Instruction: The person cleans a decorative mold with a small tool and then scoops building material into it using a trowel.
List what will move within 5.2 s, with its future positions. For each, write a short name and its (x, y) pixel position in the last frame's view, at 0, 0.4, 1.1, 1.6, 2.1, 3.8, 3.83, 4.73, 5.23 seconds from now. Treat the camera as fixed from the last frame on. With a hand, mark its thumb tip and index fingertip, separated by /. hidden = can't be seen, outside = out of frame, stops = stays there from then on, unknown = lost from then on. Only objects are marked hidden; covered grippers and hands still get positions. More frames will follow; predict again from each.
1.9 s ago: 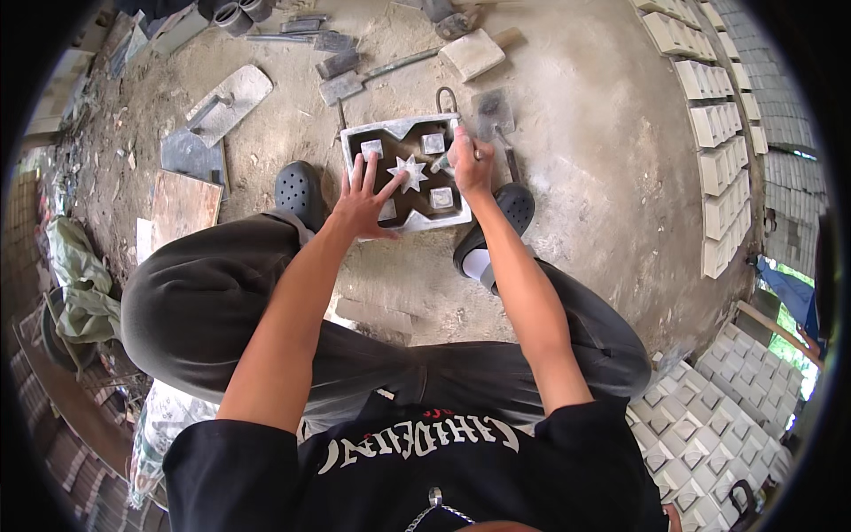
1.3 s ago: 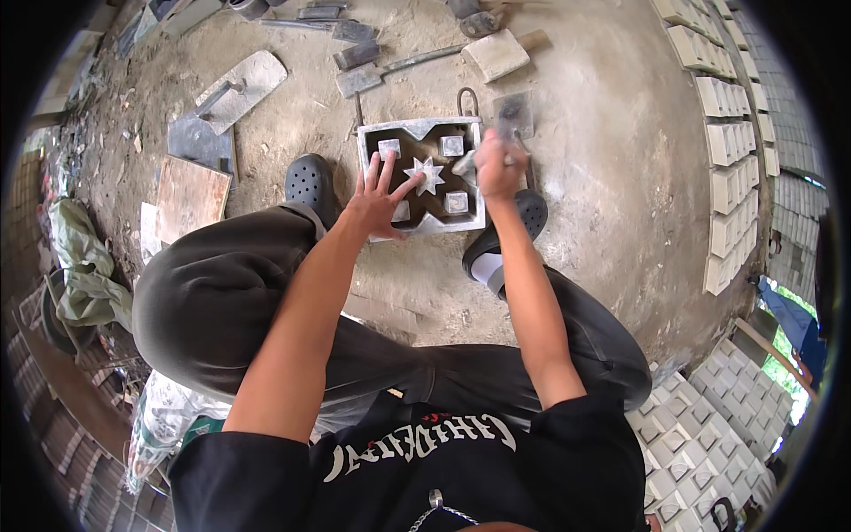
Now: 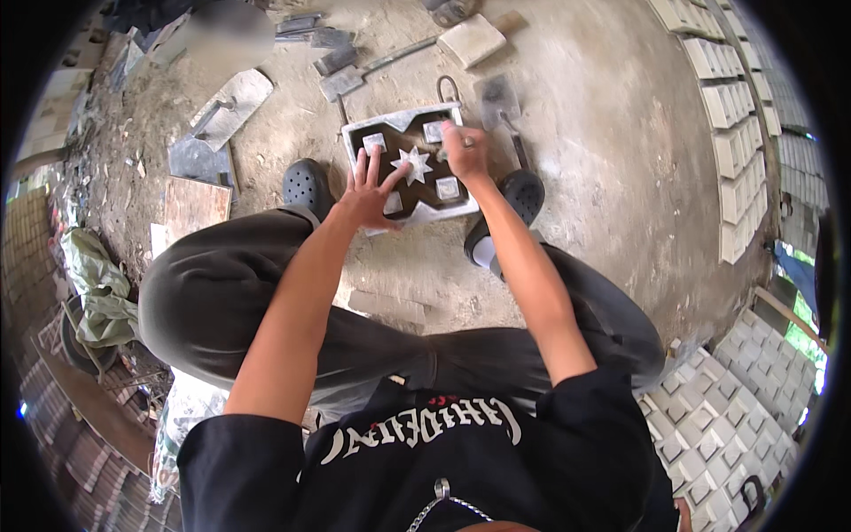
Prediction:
right hand: (445, 114)/(448, 134) (448, 118)/(449, 138) (462, 107)/(453, 128) (442, 118)/(443, 140) (458, 121)/(456, 144) (456, 127)/(459, 150) (456, 126)/(459, 149) (464, 131)/(465, 152) (466, 122)/(460, 143)

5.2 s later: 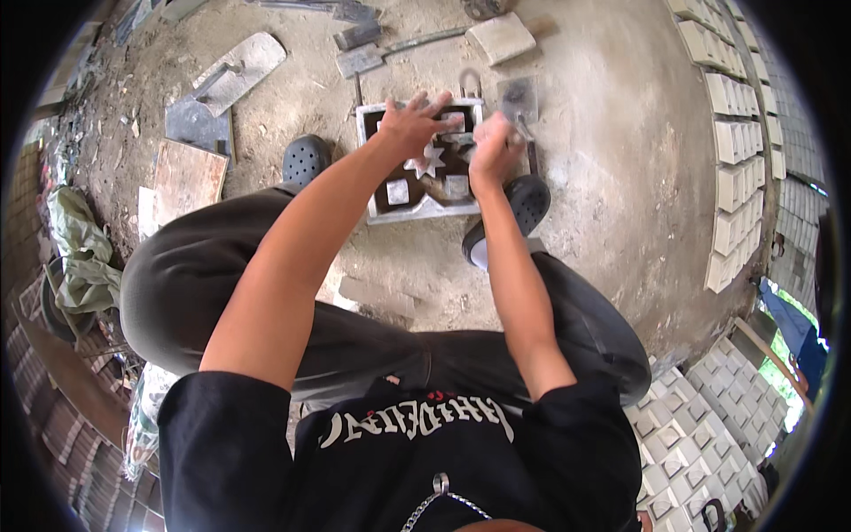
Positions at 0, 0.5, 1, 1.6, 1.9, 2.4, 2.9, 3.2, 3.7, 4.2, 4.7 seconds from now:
small green-handled scraper: (484, 138) (467, 148) (479, 134) (478, 135) (480, 131) (472, 144) (479, 155) (477, 152) (472, 151) (480, 139) (480, 158)
right hand: (489, 123)/(479, 142) (481, 117)/(473, 139) (482, 112)/(470, 131) (482, 110)/(472, 131) (483, 109)/(477, 131) (473, 127)/(477, 147) (467, 147)/(471, 163) (472, 140)/(469, 156) (473, 121)/(472, 141) (481, 111)/(473, 131) (479, 131)/(476, 158)

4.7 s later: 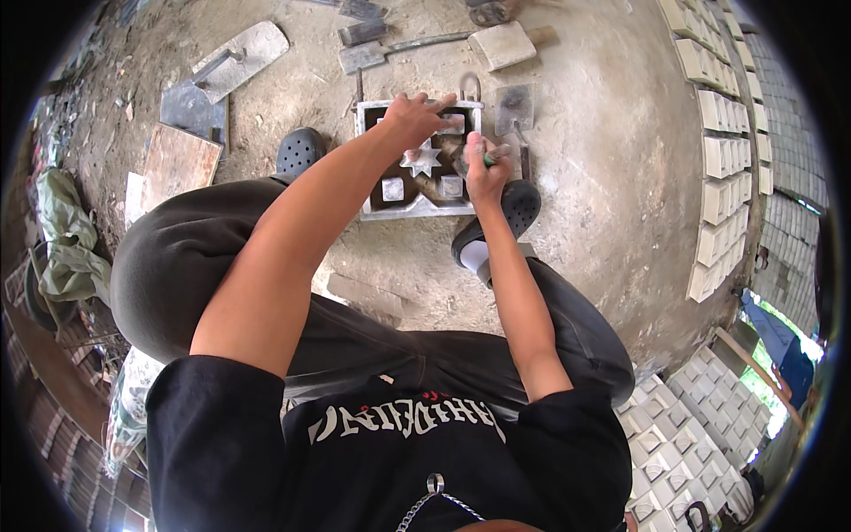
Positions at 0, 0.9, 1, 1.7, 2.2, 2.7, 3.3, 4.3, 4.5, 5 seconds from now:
small green-handled scraper: (479, 160) (469, 168) (473, 167) (472, 168) (474, 174) (468, 172) (478, 169) (476, 161) (477, 151) (479, 141)
right hand: (479, 133)/(474, 160) (475, 149)/(477, 167) (475, 149)/(478, 169) (469, 160)/(484, 175) (470, 163)/(479, 182) (464, 155)/(473, 174) (472, 151)/(476, 169) (492, 133)/(479, 149) (475, 126)/(471, 150) (496, 115)/(474, 130)

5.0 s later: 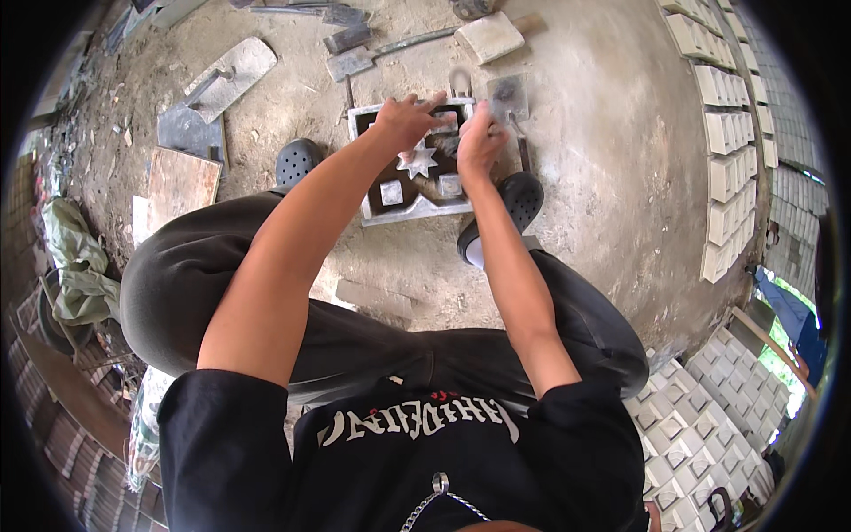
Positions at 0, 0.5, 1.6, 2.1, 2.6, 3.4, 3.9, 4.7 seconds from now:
small green-handled scraper: (472, 137) (470, 142) (465, 139) (479, 142) (479, 145) (472, 137) (472, 133) (484, 119)
right hand: (487, 109)/(467, 126) (490, 103)/(471, 127) (472, 117)/(466, 141) (466, 117)/(465, 140) (469, 130)/(470, 149) (470, 123)/(469, 145) (470, 114)/(474, 138) (477, 89)/(472, 115)

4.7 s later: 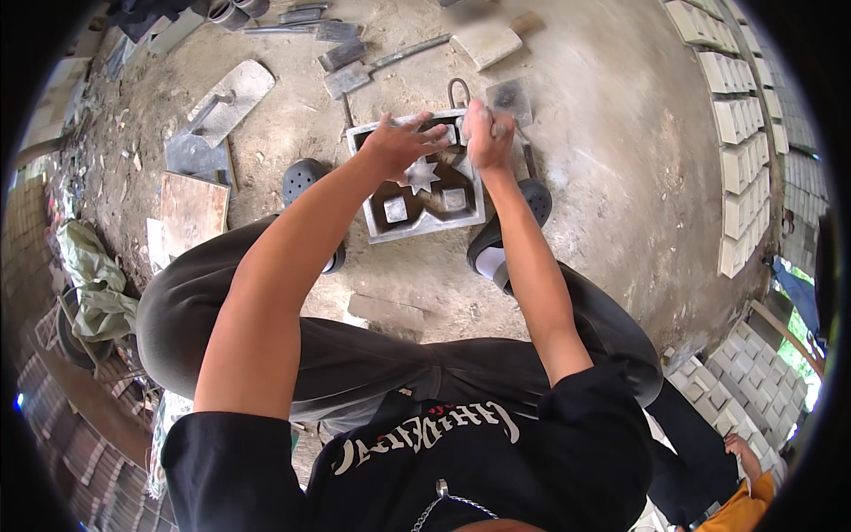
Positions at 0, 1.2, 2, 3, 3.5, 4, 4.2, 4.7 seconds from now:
small green-handled scraper: (481, 130) (478, 139) (484, 124) (471, 123) (495, 120) (470, 114) (459, 120) (472, 120)
left hand: (403, 185)/(449, 145) (404, 185)/(450, 145) (405, 185)/(450, 145) (413, 184)/(447, 142) (414, 158)/(337, 154) (439, 145)/(348, 149) stops
right hand: (472, 101)/(469, 127) (475, 108)/(473, 132) (473, 107)/(473, 129) (465, 104)/(470, 126) (535, 79)/(519, 113) (461, 89)/(471, 120) (457, 98)/(465, 123) (466, 101)/(464, 122)

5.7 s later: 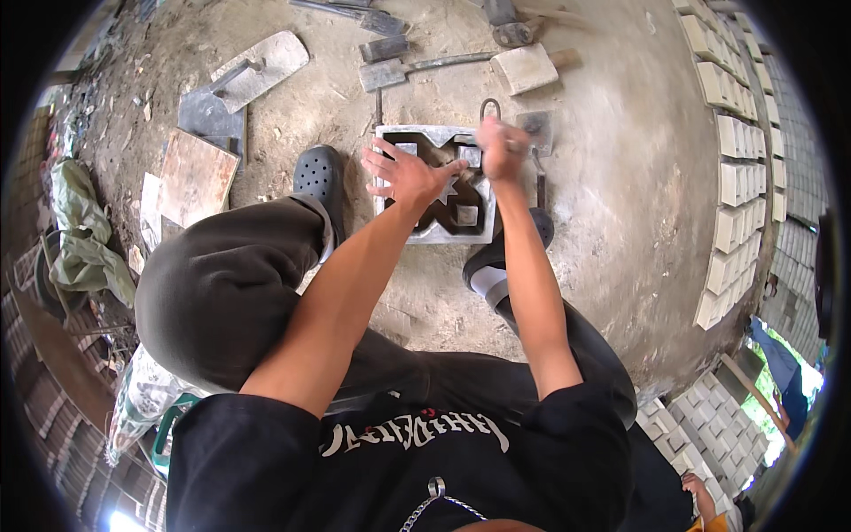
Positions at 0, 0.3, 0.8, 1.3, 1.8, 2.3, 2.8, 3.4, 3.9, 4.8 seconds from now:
small green-handled scraper: (495, 141) (490, 146) (489, 145) (479, 148) (488, 144) (496, 143) (479, 143) (493, 145) (484, 144) (472, 162)
right hand: (487, 124)/(485, 144) (480, 124)/(478, 143) (489, 130)/(486, 150) (482, 125)/(481, 145) (482, 123)/(480, 141) (499, 128)/(492, 146) (480, 119)/(480, 140) (494, 128)/(490, 147) (482, 120)/(481, 135) (466, 137)/(464, 160)

